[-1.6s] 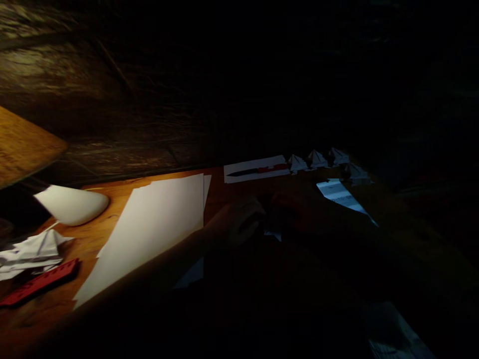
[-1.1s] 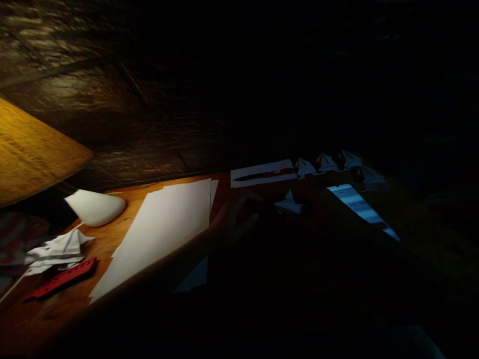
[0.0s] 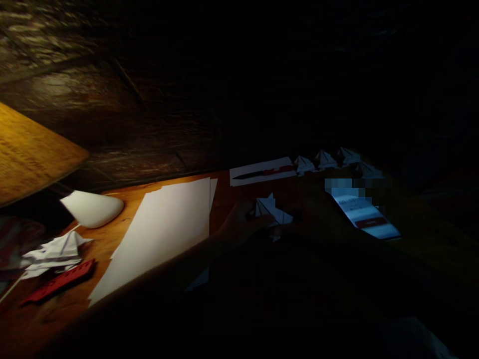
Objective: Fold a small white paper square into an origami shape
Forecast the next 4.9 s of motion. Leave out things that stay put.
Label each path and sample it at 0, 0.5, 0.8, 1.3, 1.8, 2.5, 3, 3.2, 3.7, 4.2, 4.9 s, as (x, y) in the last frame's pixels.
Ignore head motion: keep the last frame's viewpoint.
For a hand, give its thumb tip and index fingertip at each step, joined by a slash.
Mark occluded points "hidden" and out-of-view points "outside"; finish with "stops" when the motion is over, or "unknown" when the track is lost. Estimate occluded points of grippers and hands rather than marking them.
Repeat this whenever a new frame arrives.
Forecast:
small white origami paper: (272, 213) (267, 216) (266, 204) (265, 204) (275, 196) (272, 206) (273, 211) (273, 213) (277, 225) (280, 235) (281, 236)
right hand: (274, 234)/(273, 230) (275, 224)/(277, 227) (276, 216)/(277, 219) (276, 211)/(278, 212) (279, 208)/(282, 201) (281, 210)/(278, 203) (282, 212)/(278, 206) (287, 214)/(284, 214) (292, 226)/(287, 227) (294, 227)/(289, 229) (291, 229)/(281, 227)

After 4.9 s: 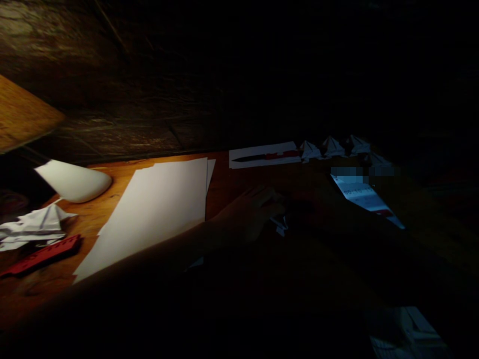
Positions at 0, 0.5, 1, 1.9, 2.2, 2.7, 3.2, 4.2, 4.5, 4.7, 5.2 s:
small white origami paper: (280, 222) (281, 226) (282, 226) (286, 231) stops
left hand: (269, 216)/(284, 215) (274, 227)/(284, 216) stops
right hand: (291, 216)/(281, 213) (291, 219)/(284, 222) (290, 219)/(285, 223) (290, 220)/(287, 219) (289, 222)/(289, 219) (288, 223)/(287, 219) (287, 222)/(285, 220) (288, 220)/(279, 207) (286, 222)/(278, 206) (286, 222)/(278, 206) (291, 216)/(282, 207)

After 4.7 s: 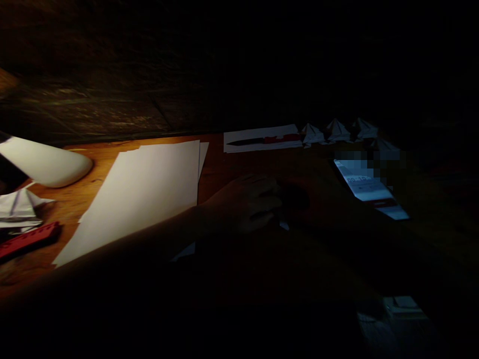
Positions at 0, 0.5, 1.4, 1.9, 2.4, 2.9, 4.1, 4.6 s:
small white origami paper: (283, 223) (284, 223) (280, 217) (272, 210) (275, 193) (277, 198) (274, 203) (274, 204)
left hand: (273, 214)/(279, 208) (273, 215)/(281, 205) (271, 213)/(284, 207) (270, 204)/(279, 202) (269, 199)/(280, 197) (271, 199)/(274, 198) stops
right hand: (284, 210)/(275, 193) (289, 205)/(280, 195) (286, 211)/(273, 193) (284, 216)/(276, 187) (289, 204)/(281, 189) (299, 196)/(278, 184) (296, 199)/(274, 185) (294, 199)/(272, 186)

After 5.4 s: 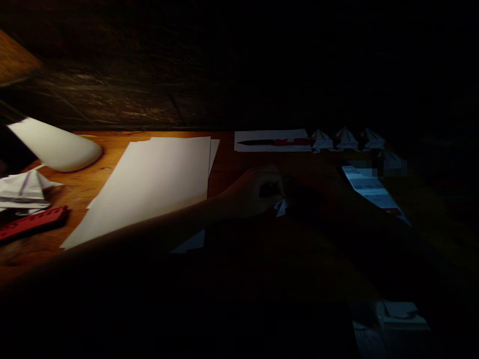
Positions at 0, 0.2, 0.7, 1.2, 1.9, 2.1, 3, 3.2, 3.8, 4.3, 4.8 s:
right hand: (302, 202)/(283, 192) (301, 202)/(283, 191) (302, 204)/(281, 193) (303, 204)/(283, 192) (302, 203)/(283, 188) (302, 202)/(283, 189) (301, 202)/(283, 190) (301, 202)/(283, 188) (300, 202)/(283, 188) (301, 199)/(290, 191) (300, 200)/(289, 200)

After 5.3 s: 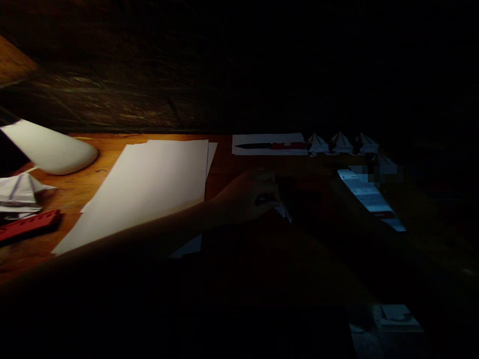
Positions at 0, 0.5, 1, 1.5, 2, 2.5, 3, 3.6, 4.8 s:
small white origami paper: (281, 207) (284, 212) (285, 214) (268, 193) (268, 202) (270, 201) (278, 193) (279, 194) (279, 190)
left hand: (276, 203)/(277, 203) (276, 210)/(285, 212) (274, 211)/(283, 213) (261, 199)/(273, 197) (258, 199)/(267, 200) (260, 206)/(267, 211) (261, 211)/(267, 216) (269, 211)/(277, 210) (256, 211)/(263, 218)
right hand: (300, 200)/(287, 198) (297, 204)/(291, 201) (296, 201)/(289, 202) (286, 219)/(286, 213) (306, 197)/(293, 197) (297, 201)/(285, 198) (285, 230)/(277, 207) (281, 244)/(277, 195) (274, 243)/(271, 205)

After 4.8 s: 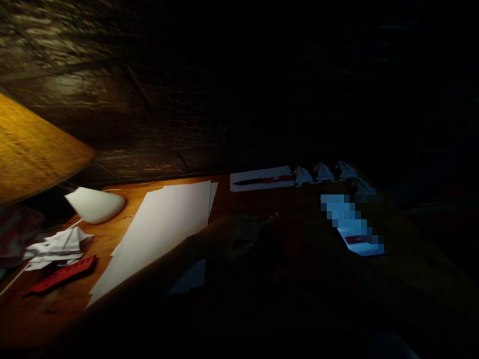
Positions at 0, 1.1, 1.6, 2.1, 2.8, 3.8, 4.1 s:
small white origami paper: (271, 221) (265, 237) (264, 241) (265, 241) (265, 237) stops
left hand: (251, 244)/(258, 249) (256, 242)/(273, 239) (258, 244)/(275, 240) (261, 250)/(275, 241) (259, 248)/(271, 243) (255, 244)/(259, 245) (254, 241)/(249, 244)
right hand: (270, 273)/(267, 235) (282, 229)/(269, 224) (278, 225)/(269, 215) (281, 229)/(269, 223) stops

